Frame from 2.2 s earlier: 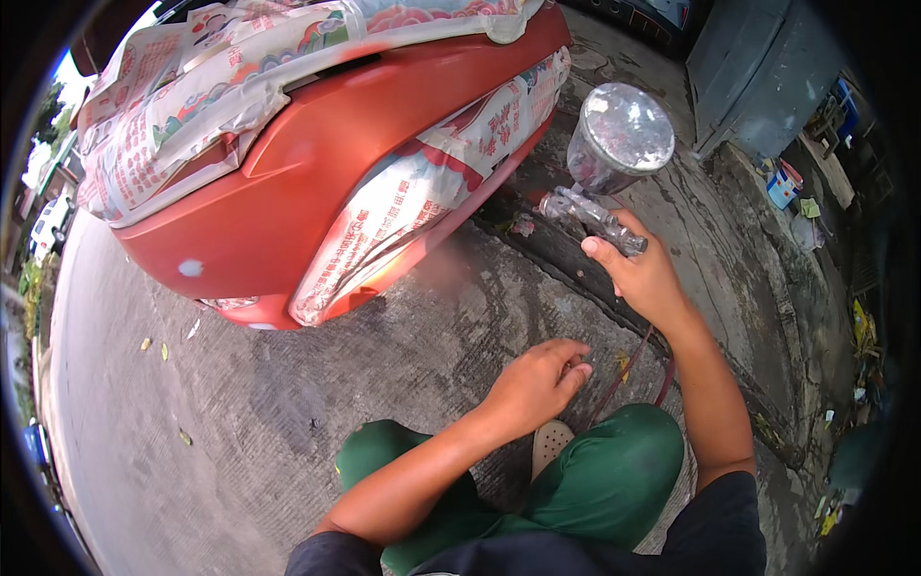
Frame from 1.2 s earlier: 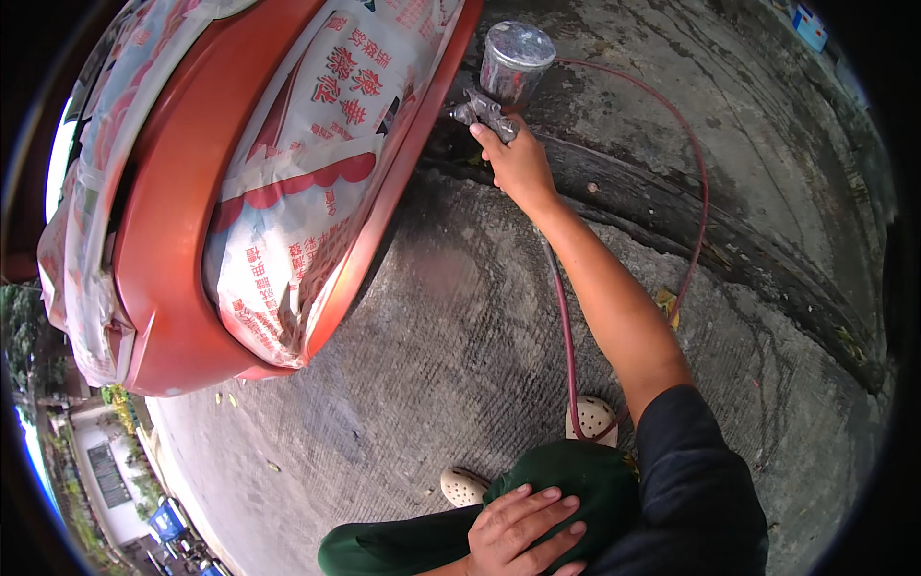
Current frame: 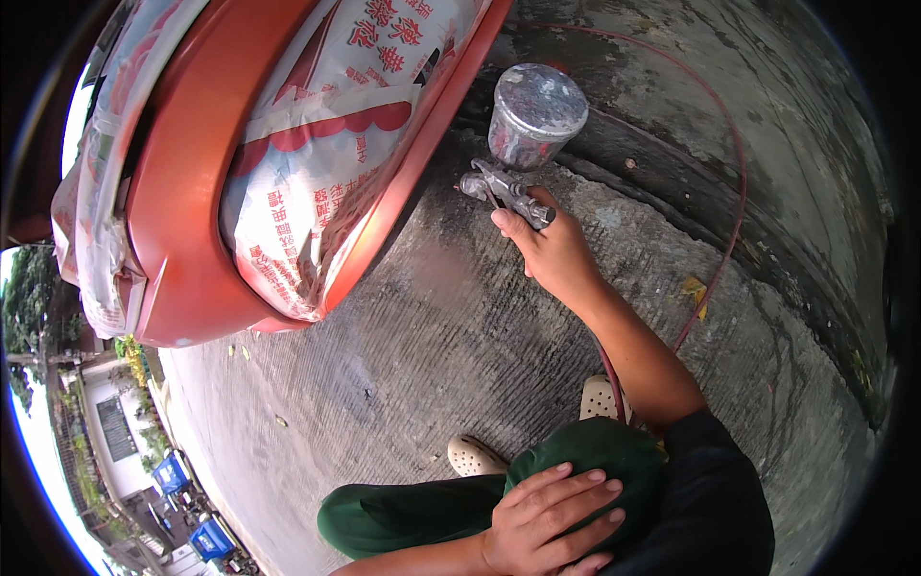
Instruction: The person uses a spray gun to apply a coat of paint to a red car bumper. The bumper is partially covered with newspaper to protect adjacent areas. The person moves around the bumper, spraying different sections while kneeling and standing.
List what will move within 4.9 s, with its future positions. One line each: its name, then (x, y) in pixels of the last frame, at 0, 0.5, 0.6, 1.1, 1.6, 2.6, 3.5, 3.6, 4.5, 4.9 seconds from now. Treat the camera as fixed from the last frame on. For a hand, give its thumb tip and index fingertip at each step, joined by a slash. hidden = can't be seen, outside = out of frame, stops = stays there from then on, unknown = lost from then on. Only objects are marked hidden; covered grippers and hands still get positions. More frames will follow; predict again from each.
metal spray gun with paint cup: (518, 156) (503, 176) (515, 151) (587, 136) (525, 174) (590, 81) (573, 90) (583, 70) (562, 104) (552, 186)
red air hose: (744, 187) (745, 197) (743, 198) (737, 240) (725, 263) (728, 264) (739, 235) (740, 233) (739, 184) (717, 186)
left hand: (605, 554)/(616, 515) (595, 562)/(604, 524) (592, 561)/(600, 522) (572, 566)/(556, 526) (550, 565)/(553, 516) (581, 549)/(591, 497) (582, 551)/(590, 506) (580, 553)/(590, 508) (621, 551)/(634, 519) (626, 549)/(642, 537)
right hand: (495, 216)/(509, 209) (488, 236)/(499, 226) (496, 205)/(509, 200) (556, 167)/(554, 173) (509, 214)/(508, 210) (579, 82)/(572, 88) (559, 108)/(558, 110) (573, 81)/(570, 92) (547, 141)/(552, 143) (538, 240)/(541, 227)

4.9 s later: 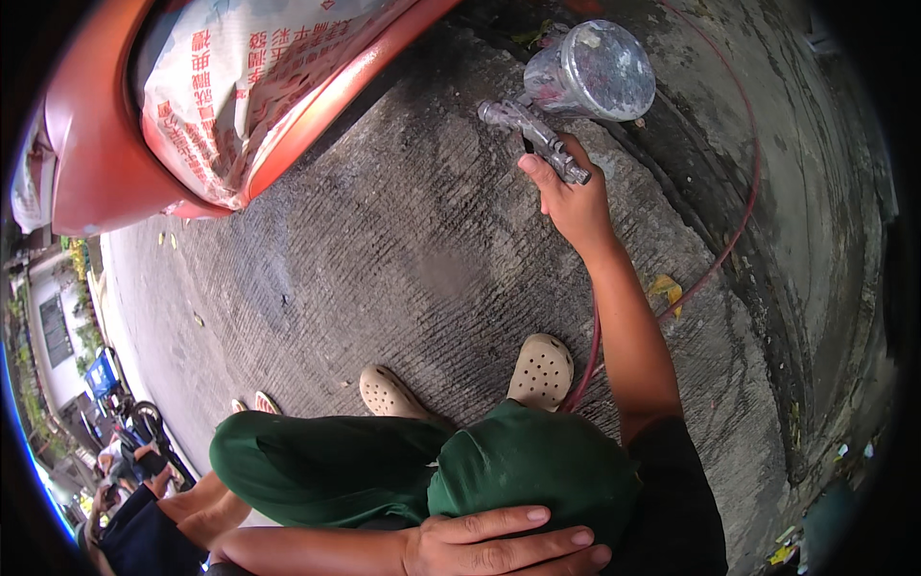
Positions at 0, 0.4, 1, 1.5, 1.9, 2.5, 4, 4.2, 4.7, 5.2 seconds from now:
metal spray gun with paint cup: (558, 101) (504, 126) (438, 178) (400, 204) (500, 154) (497, 111) (367, 103) (315, 163) (273, 250) (334, 259)
red air hose: (757, 180) (750, 184) (748, 180) (747, 175) (746, 157) (704, 99) (483, 137) (462, 153) (443, 201) (545, 152)
left hand: outside outside outside outside outside (426, 531)/(424, 488) outside outside outside outside
right hand: (523, 159)/(528, 146) (470, 178)/(485, 149) (416, 233)/(432, 207) (389, 262)/(405, 235) (453, 216)/(470, 198) (452, 188)/(473, 184) (354, 203)/(388, 190) (301, 247)/(336, 233) (266, 314)/(286, 281) (313, 306)/(334, 292)

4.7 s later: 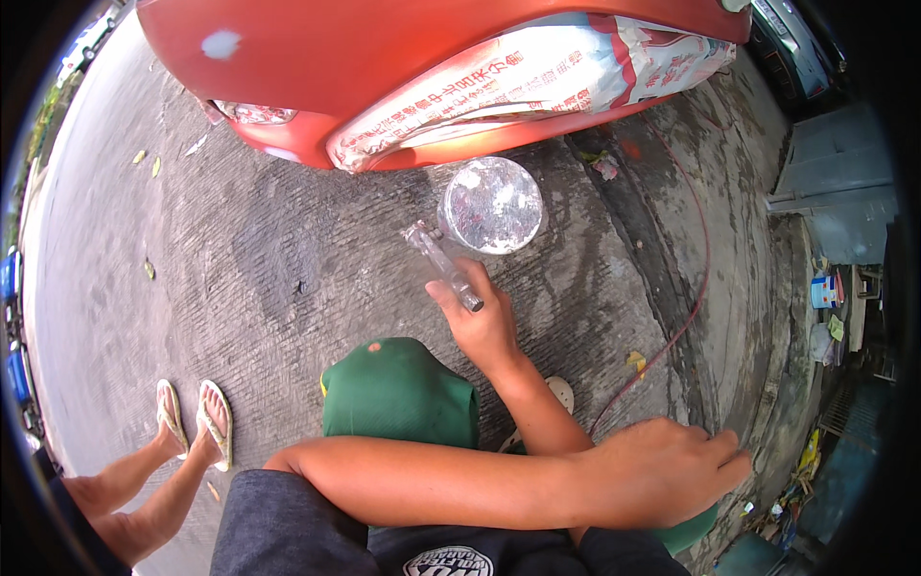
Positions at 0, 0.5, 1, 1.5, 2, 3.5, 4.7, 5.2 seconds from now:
metal spray gun with paint cup: (472, 230) (488, 263) (487, 254) (597, 229) (740, 288) (819, 344) (802, 35) (788, 16)
red air hose: (708, 266) (701, 260) (731, 290) (740, 280) (791, 293) (772, 179) hidden hidden
left hand: (702, 485)/(731, 451) (703, 487)/(723, 460) (706, 472)/(730, 441) (684, 369)/(690, 337) (617, 429)/(604, 386) (857, 308)/(841, 276) (823, 93)/(816, 94) (820, 76)/(812, 70)
right hand: (430, 285)/(453, 263) (444, 297)/(459, 292) (448, 289)/(466, 270) (559, 235)/(550, 238) (722, 303)/(707, 306) (821, 347)/(811, 356) unknown

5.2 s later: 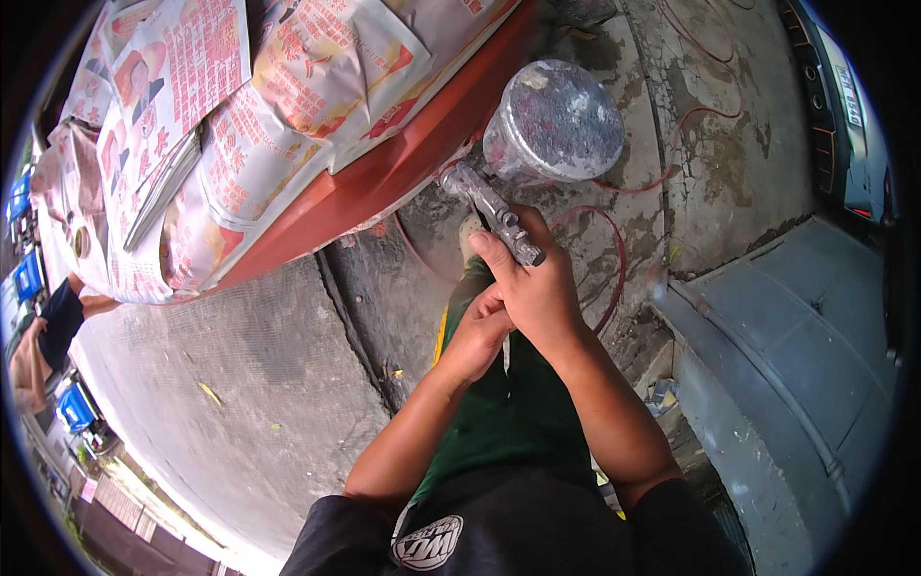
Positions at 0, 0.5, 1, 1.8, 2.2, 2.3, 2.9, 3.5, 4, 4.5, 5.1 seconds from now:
metal spray gun with paint cup: (524, 161) (516, 154) (532, 140) (565, 130) (516, 143) (520, 146) (521, 162) (517, 180) (524, 175) (599, 154) (518, 185)
red air hose: (620, 252) (615, 257) (613, 252) (609, 262) (588, 262) (411, 272) (398, 273) (396, 283) (399, 288) (518, 268) (502, 333)
left hand: (524, 314)/(536, 286) (533, 316)/(541, 284) (539, 306)/(547, 275) (550, 287)/(559, 265) (527, 310)/(536, 283) (520, 315)/(526, 290) (511, 340)/(511, 326) (513, 340)/(512, 325) (514, 340)/(514, 328) (516, 341)/(516, 330) (508, 358)/(494, 344)
right hand: (478, 235)/(492, 218) (472, 234)/(489, 218) (478, 220)/(502, 202) (500, 200)/(520, 190) (478, 223)/(488, 214) (478, 228)/(487, 218) (483, 250)/(497, 231) (485, 268)/(498, 249) (489, 257)/(500, 241) (547, 218)/(557, 210) (485, 260)/(496, 246)

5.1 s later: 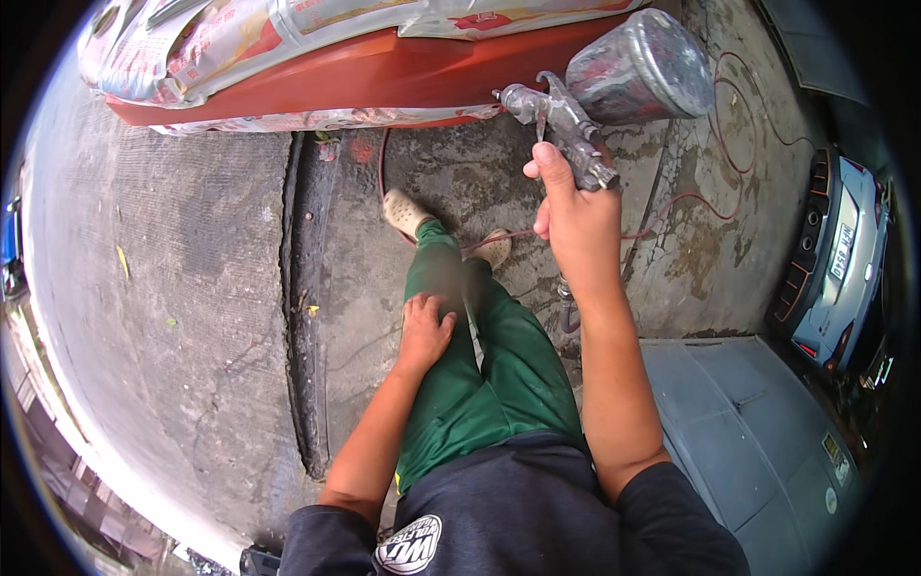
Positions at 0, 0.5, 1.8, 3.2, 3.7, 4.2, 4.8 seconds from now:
metal spray gun with paint cup: (597, 98) (471, 42) (473, 81) (229, 261) (124, 225) (96, 296) (86, 271)
red air hose: (511, 235) (574, 230) (563, 272) (208, 250) (128, 239) (105, 358) (96, 211)
left hand: (450, 318)/(441, 298) (426, 328)/(413, 310) (397, 337)/(380, 318) (170, 381)/(174, 371) (123, 369)/(128, 371) (69, 289)/(75, 290) (39, 211)/(44, 207)
right hand: (539, 143)/(540, 150) (408, 107)/(439, 108) (414, 162)/(432, 150) (233, 313)/(253, 314) (128, 268)/(137, 280) (97, 302)/(107, 310) (76, 270)/(83, 276)

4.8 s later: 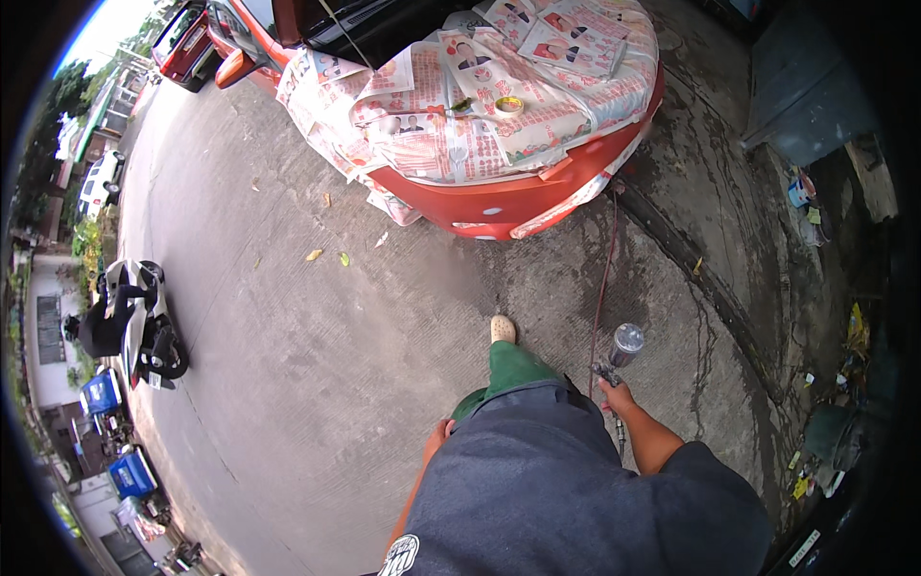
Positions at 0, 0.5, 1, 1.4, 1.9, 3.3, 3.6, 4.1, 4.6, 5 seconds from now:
metal spray gun with paint cup: (619, 356) (550, 303) (488, 282) (463, 258) (498, 257) (493, 270) (498, 270) (506, 274) (513, 289) (509, 284)
red air hose: (604, 274) (585, 247) (541, 237) (526, 250) (471, 304) (492, 296) (525, 297) (529, 327) (529, 331) (522, 355)
left hand: (454, 421)/(451, 421) (389, 413)/(397, 422) (363, 409)/(375, 411) (361, 244)/(353, 233) (355, 150)/(336, 151) (420, 227)/(408, 211) (470, 303)/(476, 302) (464, 302)/(471, 296) (453, 306)/(459, 302) (473, 304)/(474, 304)
right hand: (601, 380)/(603, 387) (522, 329)/(536, 325) (458, 300)/(470, 294) (440, 283)/(453, 266) (476, 278)/(492, 265) (469, 277)/(474, 276) (473, 274)/(477, 274) (488, 273)/(485, 274) (494, 298)/(498, 297) (491, 287)/(489, 286)

